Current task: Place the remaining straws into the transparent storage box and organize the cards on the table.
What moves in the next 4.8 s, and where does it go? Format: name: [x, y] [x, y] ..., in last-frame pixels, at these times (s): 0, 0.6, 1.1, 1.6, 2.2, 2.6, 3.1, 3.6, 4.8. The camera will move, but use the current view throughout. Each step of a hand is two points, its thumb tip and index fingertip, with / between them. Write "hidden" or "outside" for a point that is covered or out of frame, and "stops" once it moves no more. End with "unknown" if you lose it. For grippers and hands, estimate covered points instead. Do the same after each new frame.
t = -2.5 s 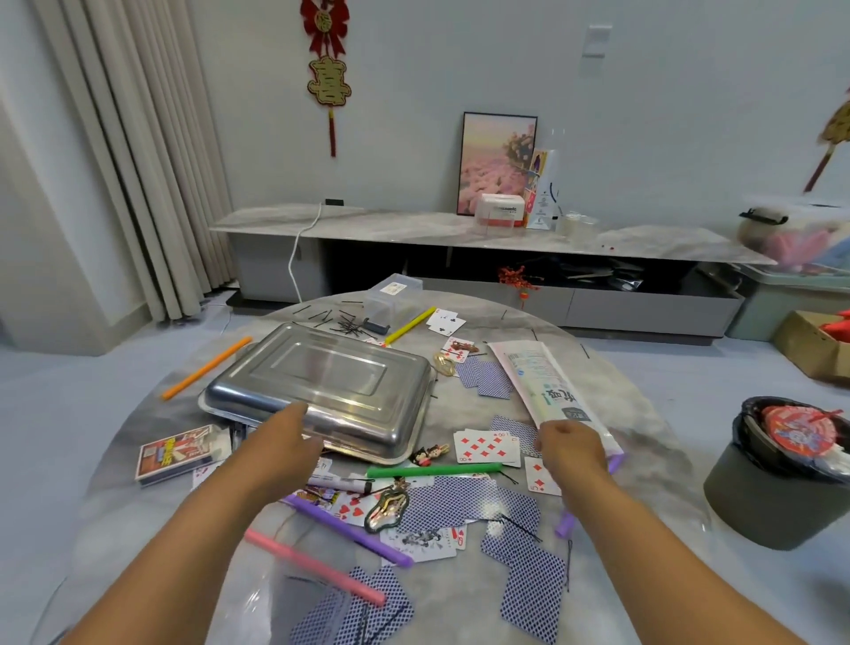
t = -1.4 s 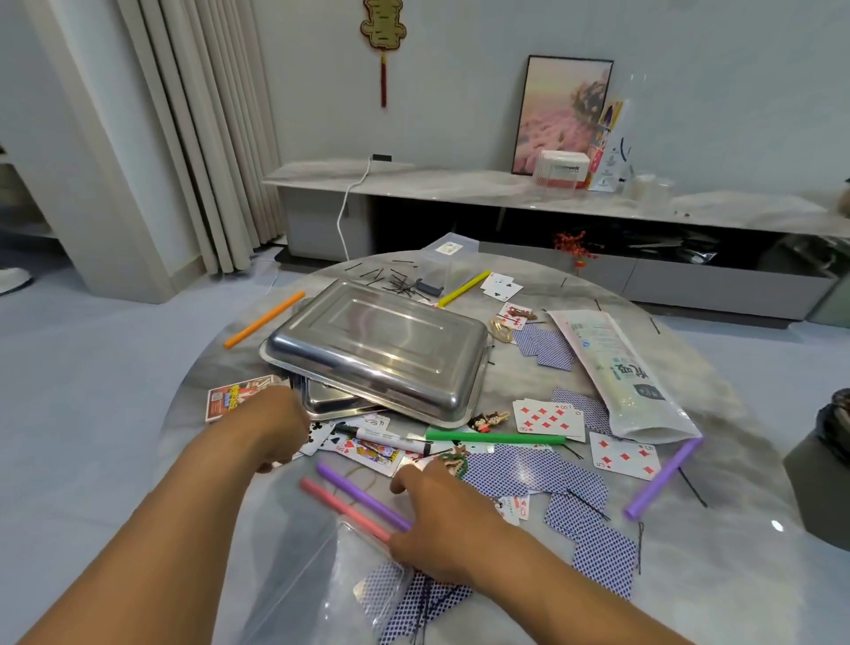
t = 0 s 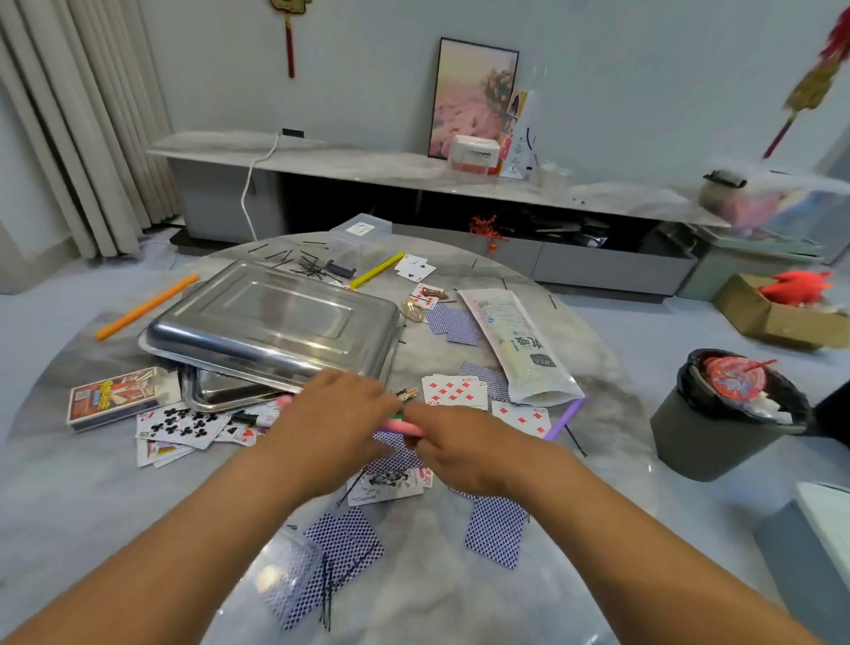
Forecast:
pink straw: [385, 424] [359, 452] [361, 480] [301, 413] [350, 396] [383, 350] hidden hidden hidden
purple straw: hidden [371, 455] [373, 441] [312, 413] [354, 383] [379, 331] [403, 300] [403, 243] [376, 258]
purple straw: [562, 422] [576, 423] [366, 428] [313, 400] [351, 368] [393, 335] [401, 285] [403, 234] [368, 249]
green straw: [411, 412] [411, 412] [411, 412] [387, 415] [370, 371] [410, 341] [414, 300] [409, 239] [382, 253]
orange straw: [147, 307] [147, 307] [147, 307] [147, 307] [147, 307] [147, 307] [147, 307] hidden [238, 230]
left hand: [398, 445]/[405, 402] [408, 430]/[409, 434] [395, 389]/[409, 418] [334, 376]/[339, 385] [373, 368]/[384, 359] [411, 370]/[413, 323] [283, 267]/[289, 253] [212, 249]/[222, 241] [232, 241]/[244, 245]
right hand: [409, 438]/[395, 429] [522, 448]/[511, 432] [368, 454]/[351, 453] [436, 408]/[415, 401] [374, 411]/[354, 400] [374, 400]/[360, 400] [385, 323]/[382, 322] [390, 260]/[393, 261] [361, 261]/[365, 268]

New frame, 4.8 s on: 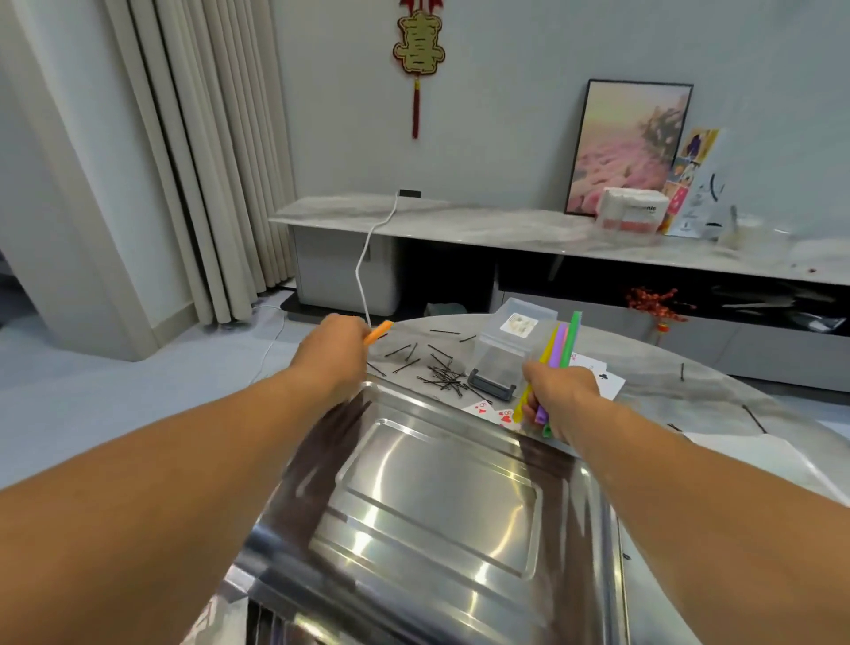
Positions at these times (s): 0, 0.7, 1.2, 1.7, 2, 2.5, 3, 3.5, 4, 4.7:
pink straw: hidden [520, 317] [626, 329] [709, 214] outside hidden outside outside outside outside
purple straw: [551, 372] [537, 339] [631, 345] [706, 235] outside hidden outside outside outside outside
purple straw: [555, 370] [551, 339] [642, 346] [733, 234] outside hidden outside outside outside outside
green straw: [562, 366] [557, 341] [648, 347] [735, 250] outside hidden hidden outside outside outside
orange straw: [364, 342] [535, 365] [628, 357] [727, 210] outside hidden outside outside outside outside
yellow straw: [535, 375] [528, 372] [619, 346] [669, 266] outside hidden outside outside outside outside
clear storage box with black latch: [511, 350] [511, 350] [531, 349] [524, 295] [612, 446] outside outside outside outside outside
white straw pouch: [757, 463] [757, 463] [757, 463] [757, 463] [757, 463] [757, 463] [757, 463] [757, 463] [767, 532] [831, 575]
left hand: [352, 348]/[365, 352] [512, 329]/[531, 328] [565, 350]/[516, 299] [510, 292]/[527, 295] [630, 449]/[665, 444] unknown
right hand: [526, 375]/[532, 385] [516, 349]/[520, 352] [599, 354]/[604, 364] [649, 239]/[652, 246] [769, 118]/[772, 139] unknown

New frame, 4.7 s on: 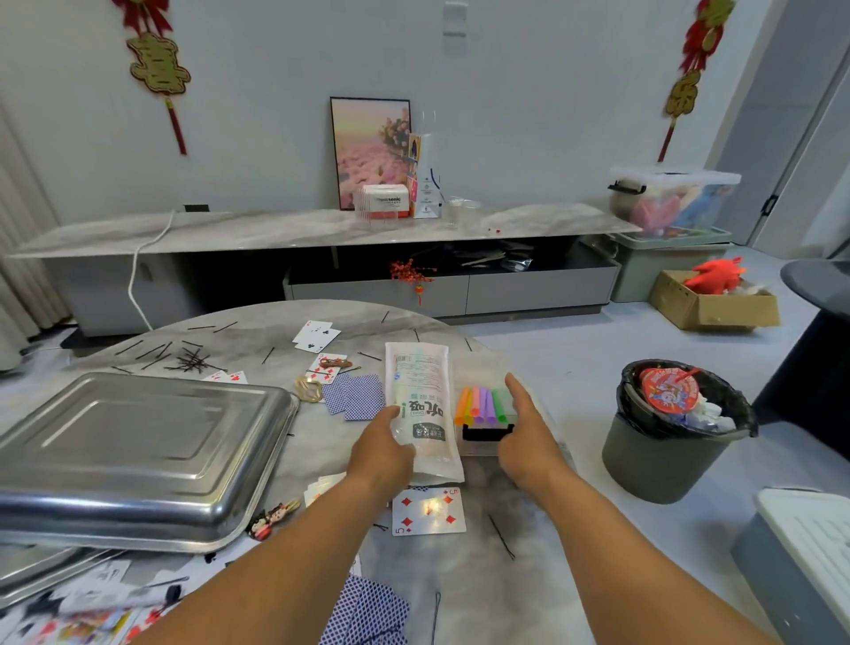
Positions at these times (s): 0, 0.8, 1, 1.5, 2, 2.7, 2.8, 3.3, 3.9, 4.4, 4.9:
bunch of playing cards with joker: hidden [269, 618] [269, 618] [269, 618] outside [262, 611] [271, 611] [252, 632] [320, 512] [319, 502] [159, 578]
left hand: [408, 443]/[396, 404] [142, 540]/[192, 499] [54, 611]/[116, 558] outside outside outside outside/[20, 639] outside/[180, 616] outside/[158, 602] [196, 637]/[179, 584] [117, 615]/[169, 612]
right hand: [507, 444]/[509, 376] [359, 528]/[333, 518] [282, 608]/[266, 584] outside/[281, 582] outside [210, 619]/[238, 554] [215, 636]/[283, 529] outside/[281, 562] [286, 551]/[322, 489] [279, 549]/[290, 522] outside/[348, 599]

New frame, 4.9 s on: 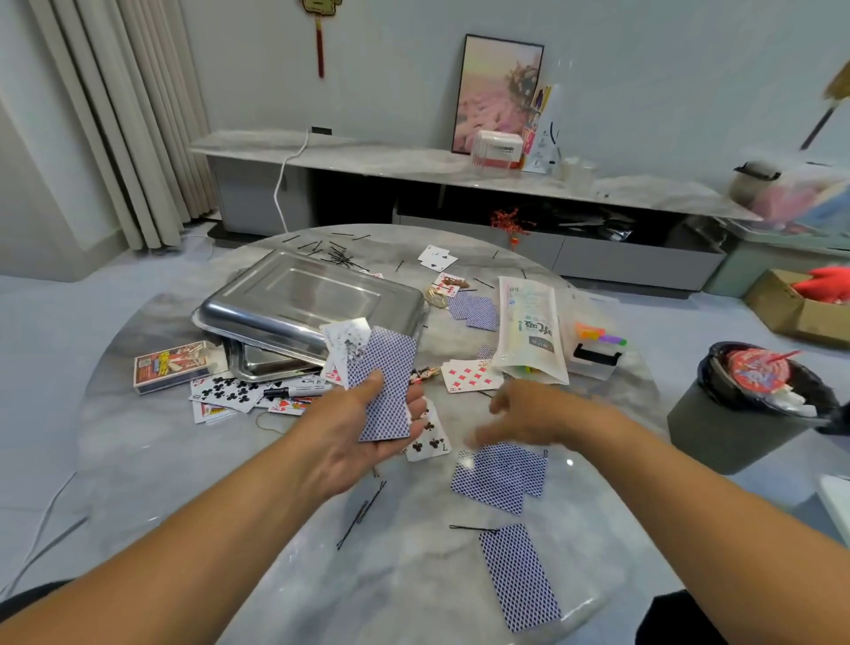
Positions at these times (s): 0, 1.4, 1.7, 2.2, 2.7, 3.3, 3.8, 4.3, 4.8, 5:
bunch of playing cards with joker: [376, 379] [374, 403] [372, 404] [396, 429] [392, 436] [399, 411] [376, 406] [384, 420] [388, 412] [385, 409]
blue-backed playing cards: [499, 475] [386, 417] [383, 417] [402, 445] [397, 449] [407, 427] hidden hidden hidden hidden
blue-backed playing cards: [519, 576] [517, 578] [474, 485] [470, 471] [474, 482] [458, 381] [384, 414] [389, 428] [394, 421] [391, 419]
five of diamonds card: [539, 398] [539, 398] [539, 398] [539, 398] [539, 398] [539, 398] [536, 396] [468, 403] stops
red diamond playing cards: [471, 375] [471, 375] [471, 375] [471, 375] [471, 375] [471, 375] [471, 375] [461, 371] [456, 390] [467, 377]
left hand: [384, 378]/[408, 387] [388, 409]/[392, 404] [386, 409]/[392, 407] [407, 435]/[412, 432] [400, 441]/[408, 437] [405, 411]/[417, 411] [387, 404]/[401, 405] [392, 419]/[409, 424] [398, 409]/[410, 414] [397, 409]/[408, 412]
right hand: [461, 437]/[496, 425] [506, 589]/[486, 484] [454, 478]/[484, 444] [447, 490]/[475, 428] [459, 496]/[495, 421] [472, 374]/[473, 368] [515, 425]/[524, 411] [470, 361]/[466, 347] [454, 411]/[472, 384] [463, 383]/[474, 365]

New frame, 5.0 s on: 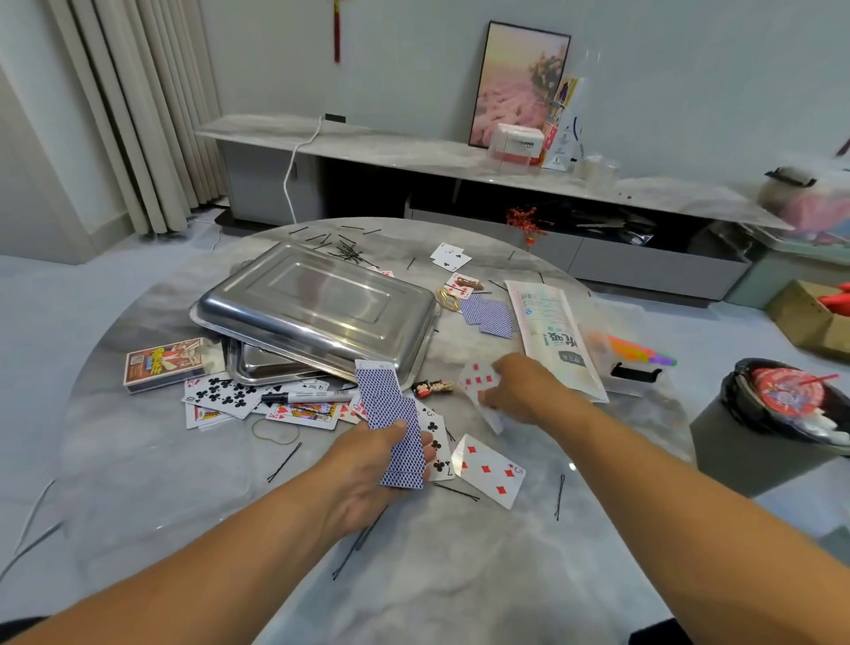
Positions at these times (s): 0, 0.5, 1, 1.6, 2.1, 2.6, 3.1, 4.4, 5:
bunch of playing cards with joker: [392, 424] [361, 405] [376, 410] [308, 418] [340, 431] [371, 436] [377, 440] [363, 423] [343, 373]
blue-backed playing cards: [338, 454] [338, 454] [347, 458] [359, 463] [398, 470] [423, 473] [431, 489] [457, 391] [345, 367]
five of diamonds card: [487, 471] [486, 472] [419, 404] [312, 438] [342, 453] [373, 458] [381, 463] [369, 445] hidden
red diamond playing cards: [481, 391] [375, 418] [393, 439] hidden hidden hidden hidden hidden hidden
seven of clubs card: [437, 446] [437, 446] [437, 446] hidden hidden [446, 421] [434, 443] [436, 428] hidden
left hand: [405, 427]/[417, 429] [380, 404]/[391, 397] [395, 395]/[414, 406] [328, 426]/[336, 425] [351, 438]/[364, 440] [379, 440]/[394, 443] [389, 439]/[398, 437] [377, 424]/[381, 416] [384, 359]/[415, 384]
right hand: [477, 398]/[489, 378] [471, 486]/[499, 450] [434, 393]/[423, 408] [364, 468]/[353, 422] [418, 474]/[436, 436] [407, 460]/[462, 403] [406, 479]/[458, 419] [449, 401]/[463, 364] [363, 429]/[345, 409]

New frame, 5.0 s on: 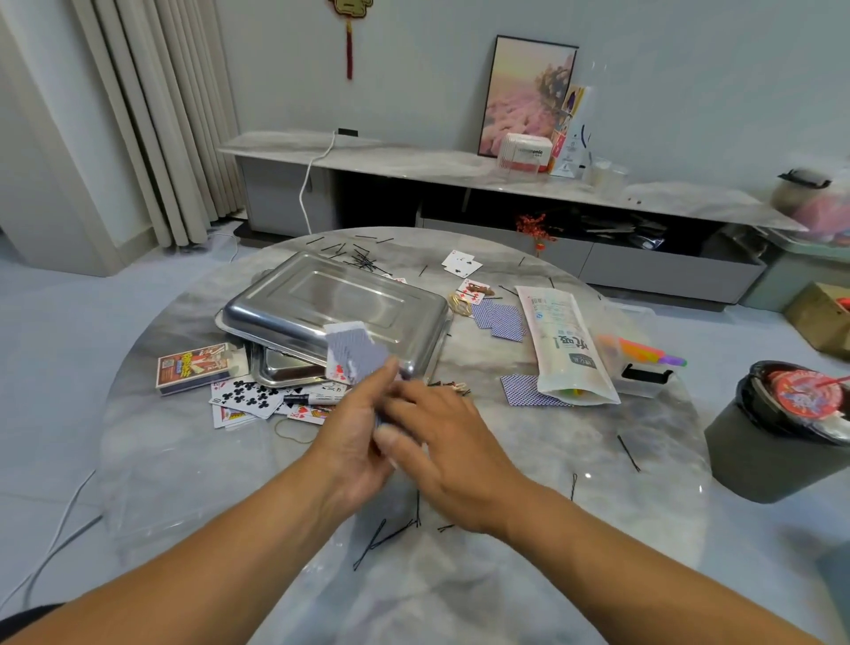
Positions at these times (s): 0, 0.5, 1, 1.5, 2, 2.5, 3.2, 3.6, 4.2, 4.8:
bunch of playing cards with joker: [363, 372] [285, 384] [325, 346] [394, 399] [427, 402] [422, 394] [423, 358] [391, 393] [240, 369] [271, 401]
playing cards with ten of hearts: hidden [384, 420] [404, 436] [395, 439] [426, 457] [449, 451] [512, 361] [398, 373] [244, 356] [267, 385]
playing cards with face card and spades: [308, 410] [308, 410] [308, 410] [308, 410] [308, 410] [308, 410] [308, 410] [308, 410] [311, 407] [327, 419]
white marker with black cap: [323, 399] [323, 399] [335, 397] [369, 407] [399, 417] [425, 425] stops
green and gold hair clip: [385, 413] [381, 414] [470, 397] [498, 401] stops
left hand: [401, 360]/[431, 383] [320, 357]/[324, 368] [342, 378]/[339, 369] [352, 410]/[366, 390] [392, 433]/[398, 405] [399, 416]/[395, 401] [463, 349]/[455, 370] [420, 371]/[434, 371] [275, 361]/[279, 370] [299, 396]/[303, 404]
right hand: [382, 424]/[365, 407] [385, 429]/[382, 399] [456, 412]/[482, 405] [389, 451]/[438, 401] [420, 463]/[445, 428] [443, 450]/[461, 410] [506, 348]/[514, 352] [423, 362]/[410, 363] [324, 419]/[325, 399] [315, 425]/[343, 413]

